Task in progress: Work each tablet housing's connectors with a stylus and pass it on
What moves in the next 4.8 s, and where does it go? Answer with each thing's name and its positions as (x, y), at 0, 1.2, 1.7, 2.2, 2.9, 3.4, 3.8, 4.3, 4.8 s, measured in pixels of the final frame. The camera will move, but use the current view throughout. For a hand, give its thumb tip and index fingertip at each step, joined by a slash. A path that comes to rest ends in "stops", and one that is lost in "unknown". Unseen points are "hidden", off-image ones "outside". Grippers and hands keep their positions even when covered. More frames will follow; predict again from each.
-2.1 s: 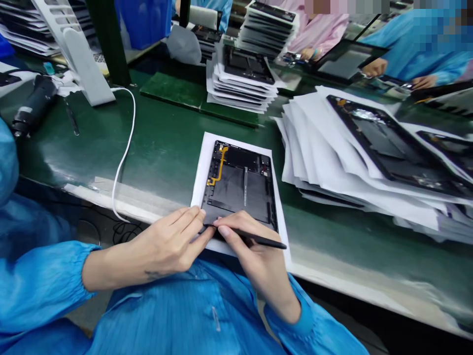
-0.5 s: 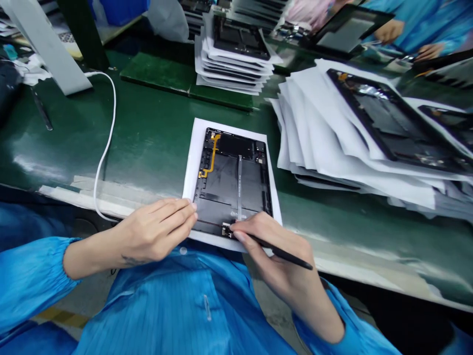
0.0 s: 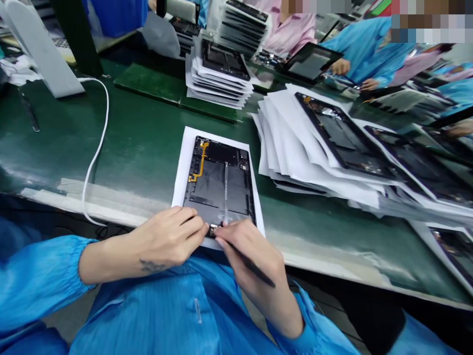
black stylus: (248, 261) (274, 264) (307, 255) (340, 246) (377, 170) (451, 150) outside (288, 275) (250, 281)
black tablet housing on white sheet: (220, 187) (222, 186) (242, 41) (232, 45) (228, 50) stops
black tablet housing on white sheet: (341, 135) (341, 135) (341, 135) (341, 135) (334, 127) (349, 115) (305, 126) (222, 188) (224, 193)
left hand: (200, 234)/(203, 228) (198, 171)/(193, 167) (230, 12)/(220, 10) (237, 29)/(233, 10) (339, 148)/(325, 152) (382, 97)/(332, 125) (359, 85)/(324, 104) (205, 176)/(199, 168) (181, 219)/(188, 220)
right hand: (221, 243)/(212, 243) (236, 235)/(228, 235) unknown

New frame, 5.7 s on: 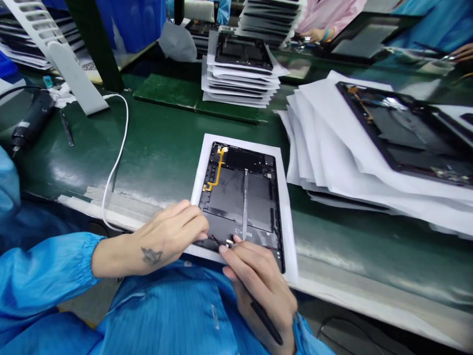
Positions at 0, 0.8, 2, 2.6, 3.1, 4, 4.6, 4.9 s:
black stylus: (255, 304) (215, 258) (206, 275) (245, 233) hidden hidden hidden hidden
left hand: (203, 231)/(200, 238) (197, 227)/(203, 224) (185, 229)/(195, 228) (185, 242)/(196, 235) (193, 241)/(211, 209) (197, 240)/(210, 213) stops
right hand: (230, 268)/(218, 252) (219, 233)/(205, 239) (213, 246)/(199, 233) (226, 238)/(225, 206) (227, 242)/(195, 227) (221, 243)/(198, 230) (205, 250)/(200, 239) (203, 248)/(200, 239)

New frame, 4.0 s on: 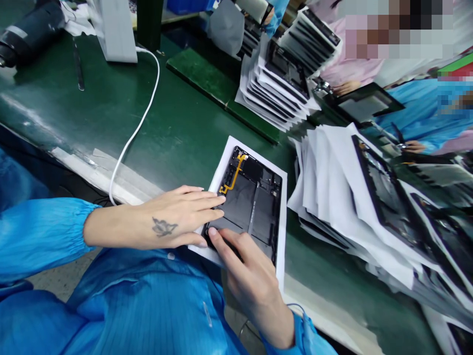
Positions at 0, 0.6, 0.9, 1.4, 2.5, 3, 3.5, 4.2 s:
black stylus: hidden hidden hidden (350, 301) hidden (258, 264) (263, 275) (256, 326)
left hand: (206, 240)/(226, 217) (211, 238)/(223, 216) (211, 242)/(221, 215) (189, 230)/(210, 210) (198, 242)/(213, 235) (201, 246)/(221, 237) (197, 243)/(212, 235) (223, 254)/(225, 246)
right hand: (230, 248)/(209, 231) (218, 254)/(209, 239) (219, 252)/(209, 240) (295, 271)/(330, 255) (242, 283)/(246, 277) (234, 244)/(224, 244) (242, 254)/(233, 254) (237, 280)/(230, 270)

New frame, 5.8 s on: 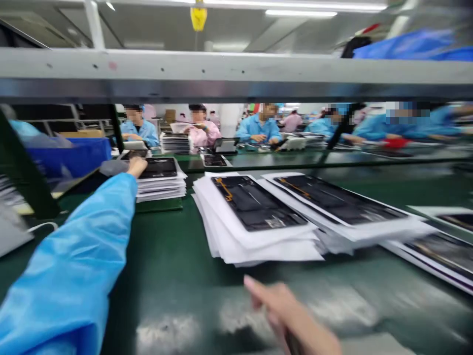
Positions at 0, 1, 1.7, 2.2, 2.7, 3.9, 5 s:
black stylus: hidden (276, 249) (245, 254) outside outside outside outside
black tablet housing on white sheet: (255, 202) (243, 205) (230, 200) (181, 289) (174, 302) stops
left hand: (157, 152)/(153, 149) (231, 234)/(226, 242) (225, 194)/(216, 200) (146, 302)/(148, 282) outside outside outside

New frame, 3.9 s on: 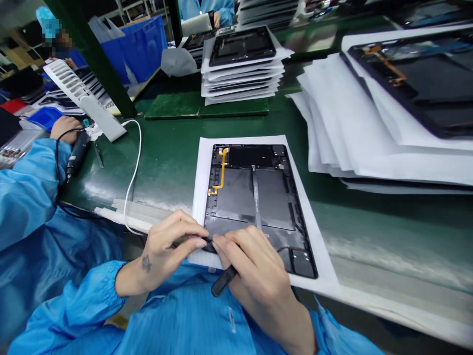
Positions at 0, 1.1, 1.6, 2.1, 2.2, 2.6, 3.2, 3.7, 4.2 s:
black stylus: (225, 279) (217, 283) (236, 276) hidden hidden hidden hidden hidden (286, 309)
left hand: (204, 239)/(207, 235) (199, 241)/(208, 236) (193, 254)/(207, 241) (205, 252)/(212, 217) (208, 251)/(215, 219) (209, 247)/(215, 220) (208, 249)/(215, 220) (206, 251)/(214, 218) (187, 246)/(202, 238)
right hand: (230, 245)/(213, 244) (227, 253)/(210, 241) (218, 287)/(212, 230) (238, 247)/(209, 235) (235, 247)/(207, 234) (229, 248)/(209, 239) (206, 251)/(214, 256) (213, 248)/(212, 245) (272, 306)/(239, 277)

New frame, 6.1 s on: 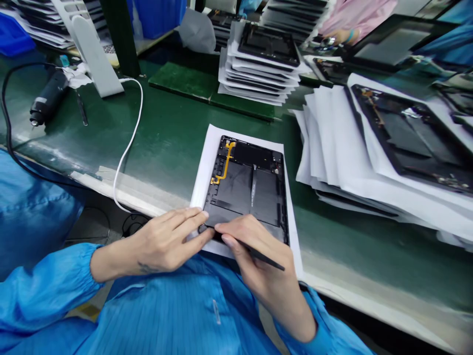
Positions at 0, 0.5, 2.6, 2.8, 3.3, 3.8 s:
black stylus: (250, 249) (293, 267) outside outside (449, 176) outside
black tablet housing on white sheet: (248, 194) (248, 194) outside outside stops
black tablet housing on white sheet: (415, 136) (415, 136) (415, 136) (415, 136) (425, 130) (421, 118)
left hand: (198, 238)/(209, 229) (193, 235)/(206, 229) outside (389, 6)/outside (437, 151)/(393, 160) outside/(445, 105)
right hand: (225, 235)/(214, 233) (260, 247)/(250, 245) outside outside/(463, 179) (441, 179)/(428, 173) outside

